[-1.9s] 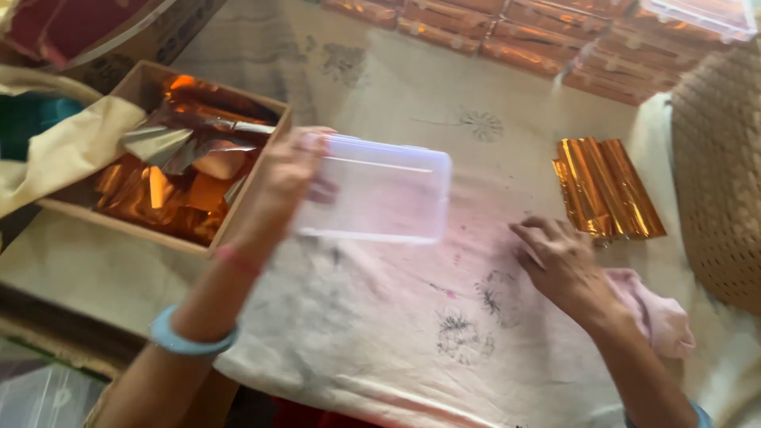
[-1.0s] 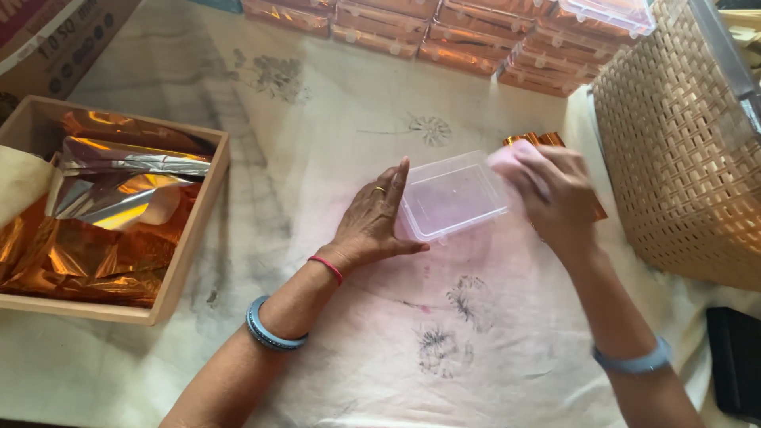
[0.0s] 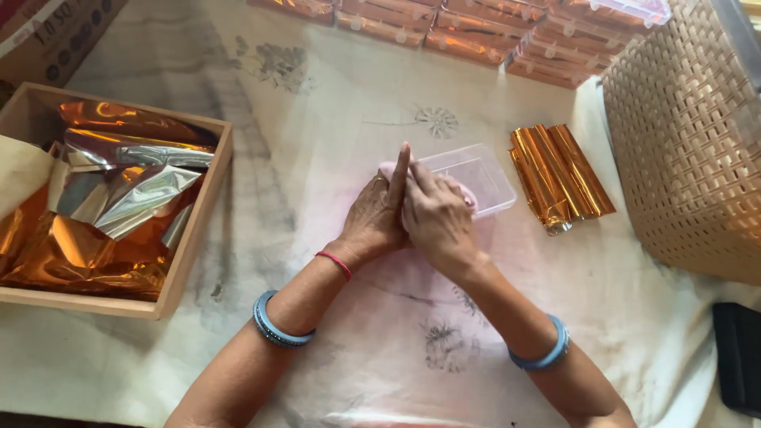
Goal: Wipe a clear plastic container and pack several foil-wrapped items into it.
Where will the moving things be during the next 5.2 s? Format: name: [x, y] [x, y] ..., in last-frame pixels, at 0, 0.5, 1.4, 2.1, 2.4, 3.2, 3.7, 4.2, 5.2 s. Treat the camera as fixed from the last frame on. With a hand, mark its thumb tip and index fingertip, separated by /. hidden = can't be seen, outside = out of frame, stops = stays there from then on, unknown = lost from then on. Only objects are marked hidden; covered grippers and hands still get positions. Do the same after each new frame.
pink wiping cloth: [428, 185] [471, 150] [435, 153] [440, 154] [424, 202] [428, 196] [443, 154] [478, 161] [425, 211]
left hand: [420, 233]/[399, 143] [428, 246]/[407, 148] [425, 246]/[406, 149] [430, 246]/[407, 150] [426, 245]/[412, 150] [429, 245]/[417, 152] [431, 248]/[416, 152] [431, 250]/[418, 153] [432, 249]/[422, 157]
right hand: [412, 192]/[414, 167] [470, 157]/[471, 137] [426, 165]/[432, 140] [439, 171]/[440, 144] [424, 208]/[423, 174] [430, 210]/[428, 179] [451, 169]/[454, 146] [480, 174]/[483, 150] [441, 220]/[435, 196]

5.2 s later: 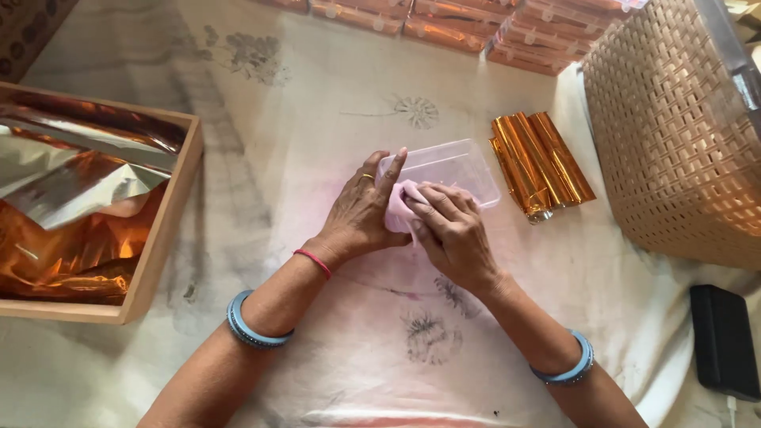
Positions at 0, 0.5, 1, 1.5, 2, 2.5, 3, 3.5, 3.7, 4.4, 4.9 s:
clear plastic container with hinged lid: [442, 181] [438, 185] [439, 189] [439, 185] [440, 190] [441, 174] [443, 188] [406, 167] [434, 205] [429, 217] [433, 226]
pink wiping cloth: [404, 203] [490, 166] [430, 193] [500, 161] [509, 161] [474, 182] [474, 176] [475, 192] [509, 165] [440, 123] [381, 182]
left hand: [413, 242]/[401, 148] [417, 245]/[397, 147] [421, 238]/[404, 164] [427, 221]/[408, 169] [432, 203]/[408, 168] [417, 156]/[394, 180] [430, 165]/[404, 182] [334, 125]/[357, 123] [356, 144]/[384, 138] [363, 148]/[403, 136] [355, 149]/[400, 144]
right hand: [421, 213]/[415, 188] [500, 180]/[498, 165] [442, 206]/[441, 197] [503, 175]/[503, 168] [505, 177]/[505, 165] [475, 195]/[477, 180] [482, 200]/[474, 174] [487, 197]/[481, 189] [523, 153]/[526, 130] [445, 159]/[438, 123] [389, 225]/[363, 195]

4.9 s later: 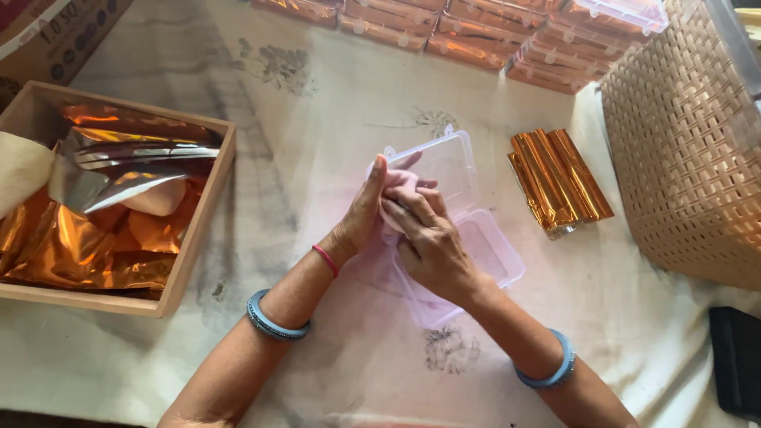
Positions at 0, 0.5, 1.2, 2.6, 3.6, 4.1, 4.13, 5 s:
pink wiping cloth: [400, 190] [482, 186] [465, 184] [456, 176] [470, 209] [451, 207] [451, 206] [463, 172]
left hand: [375, 158]/[418, 154] [392, 164]/[438, 168] [405, 175]/[433, 174] [402, 175]/[427, 156] [415, 184]/[427, 164] [409, 180]/[430, 168] [409, 180]/[430, 168] [424, 197]/[439, 168]
right hand: [405, 233]/[382, 202] [487, 200]/[482, 188] [473, 203]/[475, 175] [456, 193]/[457, 153] [468, 220]/[459, 210] [459, 225]/[451, 190] [460, 224]/[451, 188] [465, 195]/[463, 158]

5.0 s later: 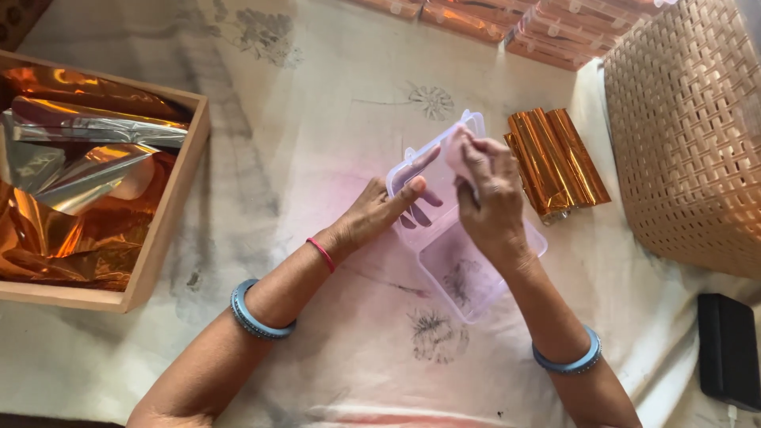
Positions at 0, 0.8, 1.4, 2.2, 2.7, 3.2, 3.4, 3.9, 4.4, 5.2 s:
clear plastic container with hinged lid: [457, 228] [458, 225] [462, 230] [461, 231] [459, 240] [461, 243] [462, 235] [436, 223] [432, 192] [450, 185]
pink wiping cloth: [461, 155] [414, 225] [450, 160] [476, 148] [478, 169] [456, 182] [425, 201] [434, 203] [468, 183] hidden
left hand: [422, 181]/[436, 149] [400, 160]/[430, 156] [421, 189]/[435, 182] [426, 191]/[437, 167] [426, 193]/[435, 174] [423, 184]/[433, 178] [412, 171]/[430, 162] [395, 144]/[418, 142] [409, 170]/[417, 168] [442, 174]/[439, 176]
right hand: [463, 179]/[462, 140] [443, 236]/[426, 239] [460, 198]/[435, 167] [479, 188]/[469, 143] [469, 200]/[472, 176] [449, 211]/[450, 181] [438, 226]/[430, 211] [446, 223]/[435, 214] [466, 199]/[467, 172] [457, 198]/[453, 174]

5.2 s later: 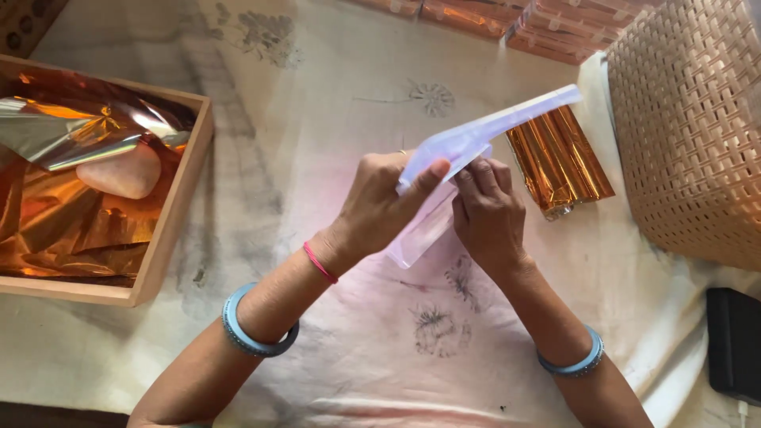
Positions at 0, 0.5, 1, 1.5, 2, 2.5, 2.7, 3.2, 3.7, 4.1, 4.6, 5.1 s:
clear plastic container with hinged lid: [452, 178] [461, 176] [465, 161] [446, 168] [439, 164] [432, 149] [439, 160] [486, 187] [482, 172] [444, 155] [480, 172] [415, 146]
pink wiping cloth: hidden hidden [418, 230] [468, 158] [447, 172] [434, 181] [404, 229] [421, 208] [439, 185] [455, 166] [456, 160] [457, 155]
left hand: [444, 167]/[441, 169] [449, 194]/[458, 152] [439, 170]/[421, 187] [437, 159]/[413, 182] [422, 160]/[406, 179] [408, 158]/[418, 158] [415, 167]/[421, 158] [430, 205]/[447, 181] [437, 194]/[454, 166] [427, 164]/[431, 157] [433, 198]/[451, 167] [394, 151]/[409, 148]
right hand: [460, 192]/[455, 167] [429, 225]/[423, 212] [409, 244]/[402, 221] [456, 192]/[454, 153] [438, 210]/[450, 164] [437, 194]/[446, 148] [406, 239]/[395, 204] [448, 211]/[441, 199] [416, 249]/[407, 237] [429, 206]/[427, 168] [435, 201]/[437, 188] [449, 180]/[451, 150]

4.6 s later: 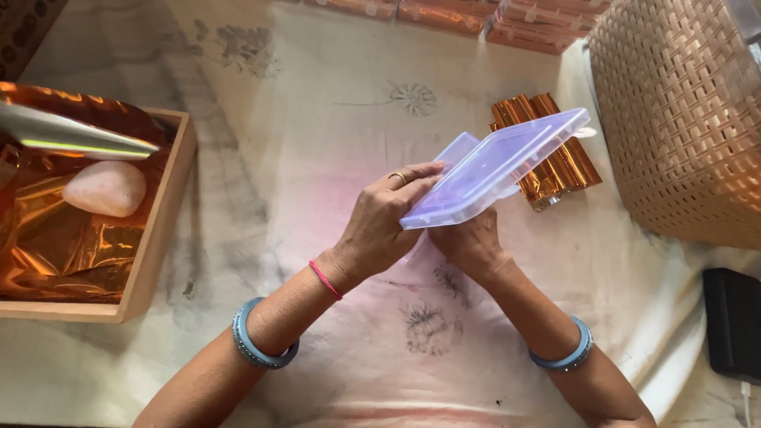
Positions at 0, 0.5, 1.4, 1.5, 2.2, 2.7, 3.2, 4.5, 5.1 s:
clear plastic container with hinged lid: [470, 178] [405, 156] [421, 157] [427, 157] [469, 183] [356, 134] [386, 150] [400, 177] [380, 163]
pink wiping cloth: [447, 166] [449, 161] [383, 239] [389, 231] [431, 196] [463, 171] [477, 179] [469, 172] [464, 211]
left hand: [426, 206]/[442, 175] [385, 162]/[400, 157] [400, 169]/[402, 163] [404, 179]/[403, 167] [431, 214]/[440, 167] [313, 137]/[339, 128] [335, 148]/[364, 141] [347, 150]/[381, 153] [322, 139]/[355, 142]
right hand: [431, 207]/[432, 194] [442, 186]/[442, 157] [393, 250]/[377, 229] [398, 246]/[379, 236] [424, 230]/[419, 217] [467, 190]/[458, 182] [472, 173]/[476, 167] [479, 177]/[467, 167] [479, 179]/[469, 179]

